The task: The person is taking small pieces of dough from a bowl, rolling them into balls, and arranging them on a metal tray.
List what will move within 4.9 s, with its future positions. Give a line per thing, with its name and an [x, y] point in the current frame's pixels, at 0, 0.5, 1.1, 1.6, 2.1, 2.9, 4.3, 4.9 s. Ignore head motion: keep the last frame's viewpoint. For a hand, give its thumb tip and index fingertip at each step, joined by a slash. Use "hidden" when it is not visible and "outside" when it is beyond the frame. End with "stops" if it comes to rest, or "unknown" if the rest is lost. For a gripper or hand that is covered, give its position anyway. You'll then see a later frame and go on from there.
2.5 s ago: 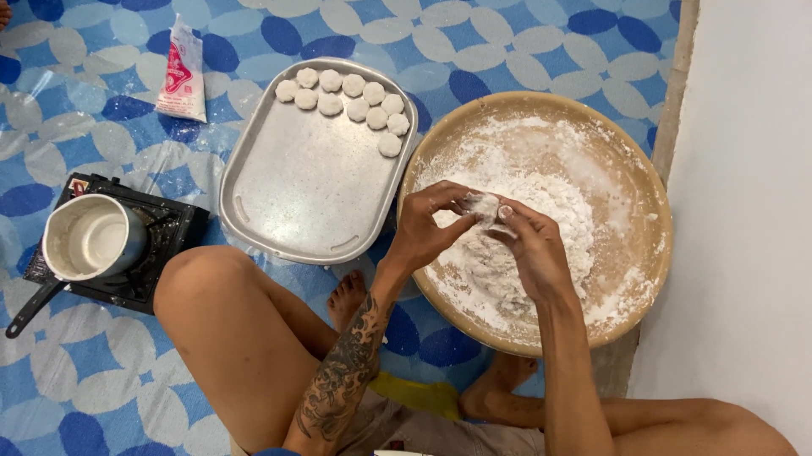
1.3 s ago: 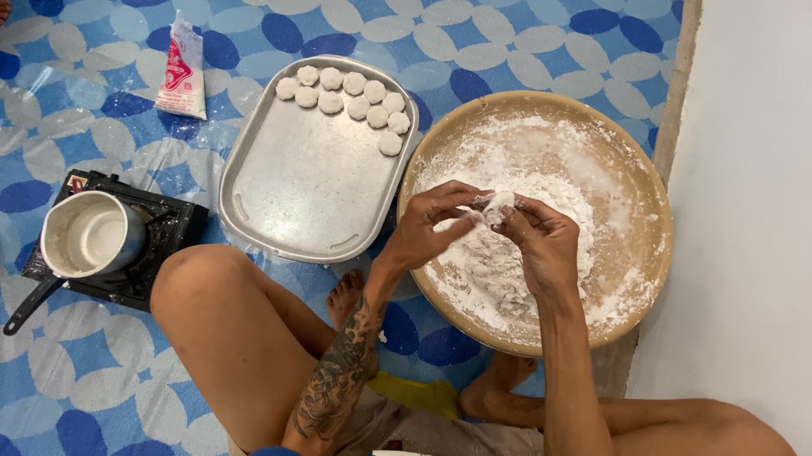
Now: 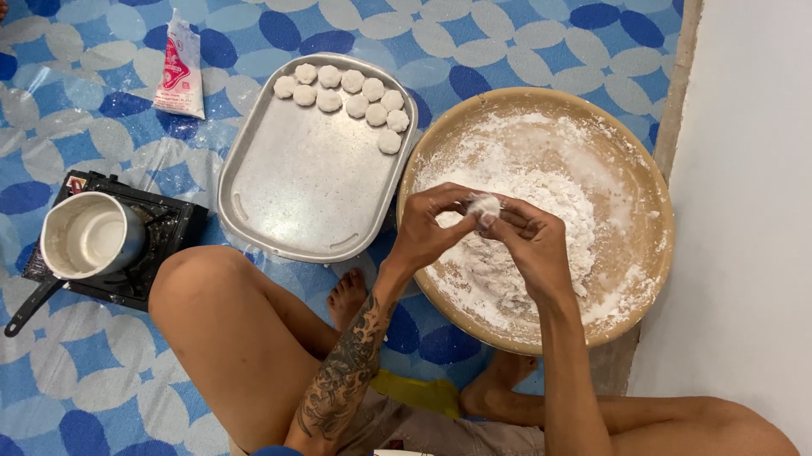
white dough ball: [485, 209] [482, 210] [482, 193] [490, 201] [490, 197] [498, 198] [499, 196] [503, 203]
left hand: [489, 216]/[486, 198] [476, 209]/[480, 192] [475, 200]/[476, 180] [481, 208]/[478, 177] [481, 201]/[475, 178] [489, 204]/[488, 185] [486, 205]/[477, 185] [487, 205]/[491, 191]
right hand: [482, 219]/[486, 195] [485, 226]/[486, 198] [480, 231]/[503, 180] [500, 209]/[503, 201] [492, 212]/[506, 188] [510, 206]/[521, 192] stops

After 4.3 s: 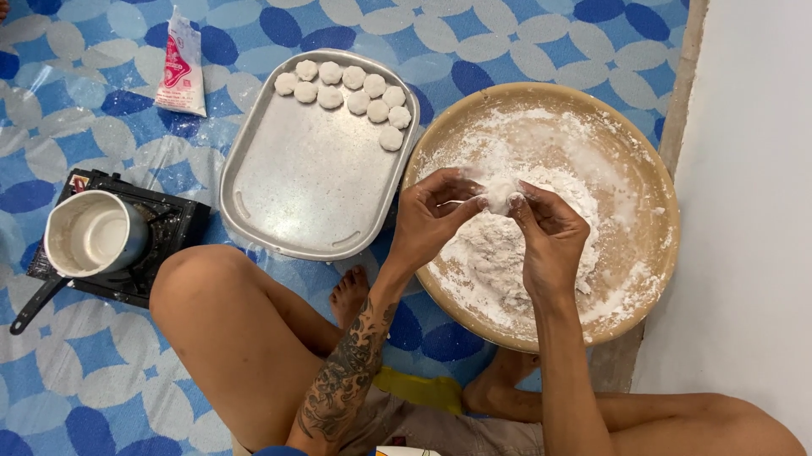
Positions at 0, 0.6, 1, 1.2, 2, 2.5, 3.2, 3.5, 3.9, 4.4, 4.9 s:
white dough ball: [500, 194] [504, 200] [500, 196] [501, 188] [496, 198] [498, 201] [497, 192] [499, 196] [496, 194] [494, 188] [439, 159]
left hand: [487, 202]/[478, 182] [488, 203]/[492, 188] [486, 202]/[478, 166] [484, 194]/[485, 179] [487, 204]/[487, 180] [491, 206]/[483, 192] [485, 197]/[480, 173] [488, 201]/[488, 182] [483, 201]/[479, 175] [483, 197]/[483, 182] [434, 167]/[427, 154]
right hand: [515, 199]/[522, 183] [515, 202]/[524, 189] [515, 201]/[525, 187] [506, 201]/[519, 180] [502, 208]/[511, 189] [502, 205]/[512, 192] [504, 203]/[517, 185] [505, 207]/[523, 186] [502, 207]/[517, 188] [502, 201]/[517, 181] [443, 166]/[461, 146]

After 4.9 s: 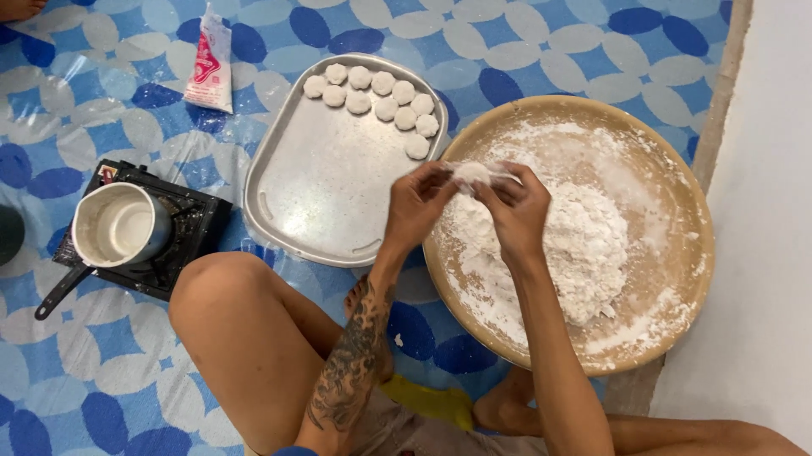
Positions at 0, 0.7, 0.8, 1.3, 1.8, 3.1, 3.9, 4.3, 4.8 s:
white dough ball: [471, 175] [388, 136] [389, 136] [392, 140] stops
white dough ball: hidden hidden hidden hidden hidden hidden hidden [539, 243] [562, 243]
left hand: [465, 183]/[459, 169] [390, 150]/[378, 125] [393, 153]/[381, 124] [389, 142]/[389, 125] [391, 154]/[394, 141] [518, 268]/[519, 232] [513, 266]/[517, 237] stops
right hand: [474, 182]/[494, 162] [414, 151]/[413, 126] [414, 158]/[418, 130] [414, 162]/[419, 142] [435, 161]/[439, 141] [537, 259]/[531, 241] [548, 270]/[534, 246] [547, 258]/[539, 237] [551, 258]/[537, 242]

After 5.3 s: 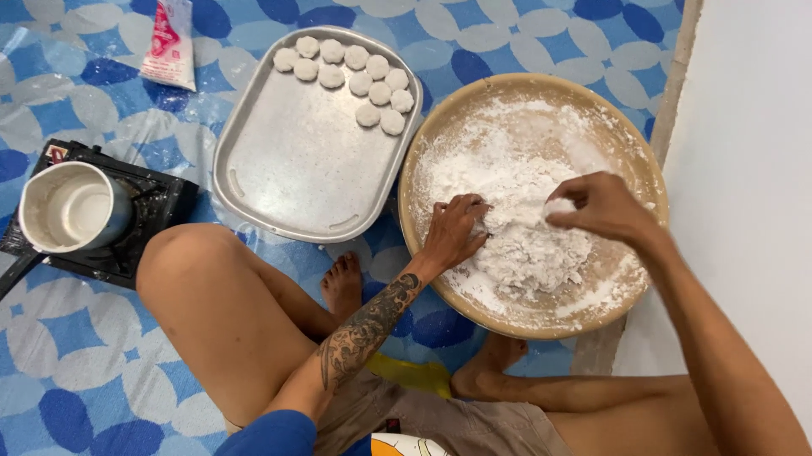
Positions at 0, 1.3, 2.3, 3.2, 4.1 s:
white dough ball: [560, 209] hidden hidden [499, 145] hidden
left hand: [483, 236]/[488, 210] [456, 176]/[456, 158] [453, 175]/[453, 156] stops
right hand: [547, 229]/[550, 214] [488, 170]/[486, 169] [487, 158]/[488, 148] [492, 153]/[492, 140] [489, 154]/[496, 139]

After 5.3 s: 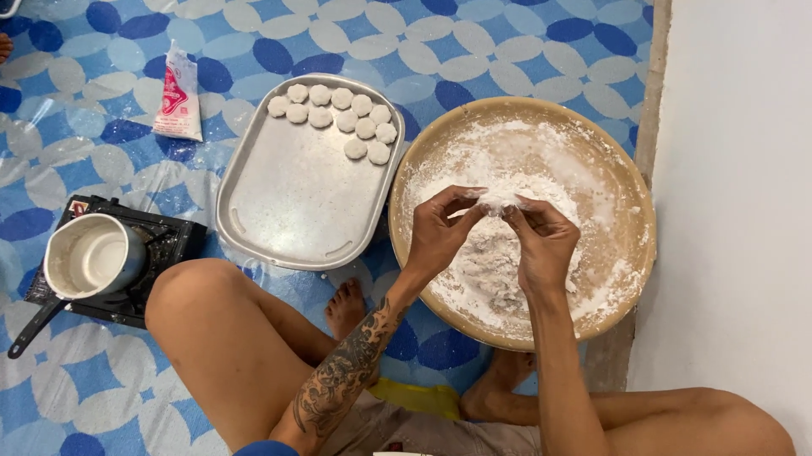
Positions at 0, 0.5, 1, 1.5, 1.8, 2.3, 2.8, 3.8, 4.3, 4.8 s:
right hand: [507, 208]/[517, 197] [501, 207]/[511, 194] [499, 210]/[511, 199] [496, 207]/[507, 192] [492, 214]/[511, 190] [502, 207]/[515, 188] [497, 207]/[510, 195] stops

